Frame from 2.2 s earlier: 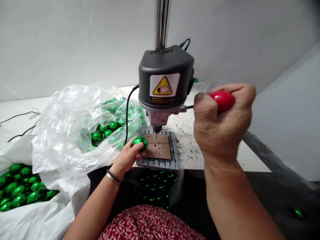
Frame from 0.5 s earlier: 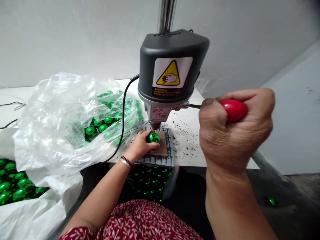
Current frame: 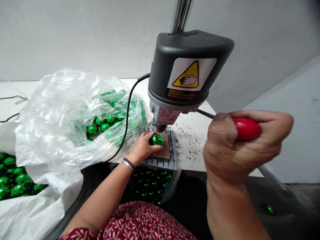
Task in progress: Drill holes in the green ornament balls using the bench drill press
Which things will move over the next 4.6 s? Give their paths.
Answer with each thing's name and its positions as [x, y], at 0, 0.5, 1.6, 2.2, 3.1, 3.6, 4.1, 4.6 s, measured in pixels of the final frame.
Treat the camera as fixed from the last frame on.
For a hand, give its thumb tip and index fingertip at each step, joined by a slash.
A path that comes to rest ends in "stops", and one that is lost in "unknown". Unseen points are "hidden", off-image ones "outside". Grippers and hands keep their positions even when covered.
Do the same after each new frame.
drill press lever with red knob: [246, 129] [235, 138] [253, 102] [253, 103] [252, 104] [252, 106] [252, 111] [242, 131]
green ornament ball: [157, 141] [157, 140] [157, 159] hidden hidden hidden hidden hidden
green ornament ball: hidden hidden hidden hidden [148, 141] [152, 141] [156, 141] [156, 141]
left hand: [160, 148]/[156, 133] [160, 148]/[156, 133] [157, 168]/[156, 144] unknown
right hand: [219, 123]/[225, 123] [210, 129]/[217, 132] [228, 97]/[236, 99] [221, 96]/[231, 98] [225, 93]/[235, 98] [225, 97]/[237, 99] [226, 102]/[230, 106] [224, 123]/[216, 124]

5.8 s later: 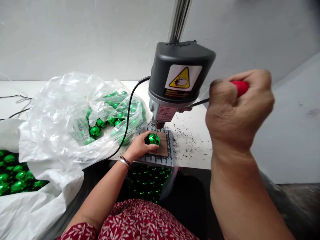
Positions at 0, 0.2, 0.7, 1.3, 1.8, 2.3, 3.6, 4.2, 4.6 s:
drill press lever with red knob: [240, 88] [242, 82] [241, 82] [239, 90] [242, 91] [239, 94] [237, 95] stops
green ornament ball: [153, 140] [150, 144] [146, 148] [154, 175] hidden hidden hidden hidden hidden
green ornament ball: hidden hidden hidden hidden [116, 132] [114, 128] [148, 139] [150, 137] [149, 136]
left hand: [157, 147]/[155, 137] [154, 150]/[154, 142] [148, 147]/[148, 147] [138, 150]/[137, 141] [118, 137]/[118, 129] [120, 128]/[115, 124] [152, 145]/[149, 133] [153, 140]/[151, 131] [153, 139]/[149, 130]
right hand: [221, 78]/[217, 89] [226, 65]/[217, 83] [225, 71]/[221, 83] [222, 79]/[217, 87] [221, 83]/[220, 89] [215, 85]/[218, 88] [219, 85]/[222, 92] [217, 88]/[223, 92] [216, 89]/[225, 92]

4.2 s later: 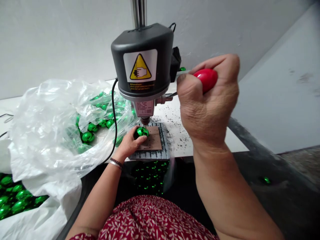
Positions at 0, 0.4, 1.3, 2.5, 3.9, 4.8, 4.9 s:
drill press lever with red knob: [206, 80] [205, 79] [203, 103] [204, 78] [174, 72] [199, 85] [200, 85]
green ornament ball: hidden hidden hidden hidden [91, 129] [117, 140] [127, 142]
left hand: [145, 137]/[142, 128] [145, 136]/[140, 128] [149, 141]/[147, 129] [147, 145]/[145, 134] [101, 132]/[94, 127] [117, 139]/[112, 130] [122, 136]/[127, 135]
right hand: [185, 75]/[191, 78] [184, 75]/[193, 78] [182, 96]/[187, 99] [179, 72]/[190, 77] [161, 71]/[174, 68] [183, 76]/[188, 82] [182, 77]/[188, 82]

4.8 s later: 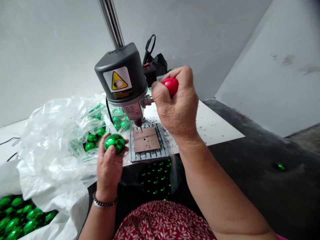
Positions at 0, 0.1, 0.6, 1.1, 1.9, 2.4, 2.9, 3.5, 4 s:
drill press lever with red knob: [170, 87] [170, 87] [170, 87] [169, 88] [170, 90] [172, 94] [174, 104] [172, 126] [173, 76]
green ornament ball: [114, 144] [125, 145] [133, 138] [139, 137] [139, 136] [144, 137] [145, 137] [146, 138] [144, 143]
left hand: [114, 142]/[110, 136] [119, 140]/[124, 139] [138, 138]/[131, 131] [142, 136]/[137, 130] [144, 138]/[138, 129] [149, 141]/[144, 130] [149, 143]/[144, 132] [149, 143]/[145, 133] [148, 148]/[141, 137]
right hand: [155, 82]/[162, 85] [154, 83]/[162, 85] [156, 82]/[164, 85] [151, 85]/[164, 87] [155, 86]/[162, 86] [156, 89]/[164, 90] [161, 100]/[166, 102] [162, 119]/[166, 120] [158, 75]/[164, 78]

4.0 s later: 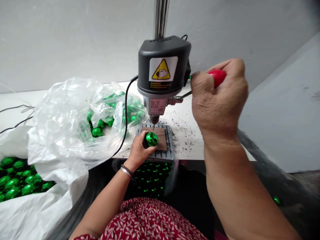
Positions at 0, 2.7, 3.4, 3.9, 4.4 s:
drill press lever with red knob: [217, 77] [207, 56] [205, 55] [198, 57] [214, 64]
green ornament ball: hidden [146, 142] [146, 133] [152, 134] [153, 135]
left hand: [154, 146]/[150, 134] [149, 145]/[145, 134] [151, 134]/[147, 128] [154, 140]/[152, 127] [157, 141]/[153, 127]
right hand: [197, 73]/[204, 78] [196, 145]/[190, 140] [213, 51]/[206, 49] [201, 38]/[197, 51] [201, 56]/[207, 66]

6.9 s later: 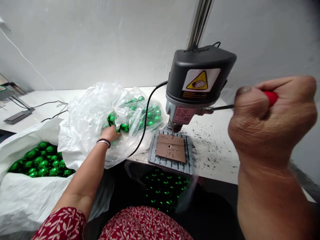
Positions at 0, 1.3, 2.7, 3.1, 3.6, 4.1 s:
drill press lever with red knob: [269, 99] [264, 103] [257, 120] [248, 134] [228, 150] [269, 91]
green ornament ball: hidden [165, 140] [170, 143] [171, 143] [170, 144] [170, 152]
left hand: [119, 135]/[116, 132] [173, 142]/[166, 134] [175, 151]/[170, 135] [175, 151]/[171, 137] [175, 151]/[171, 136] [173, 163]/[172, 145]
right hand: [242, 88]/[240, 93] [249, 90]/[241, 97] [237, 109]/[237, 113] [231, 122]/[228, 125] [215, 139]/[219, 141] [252, 73]/[241, 88]

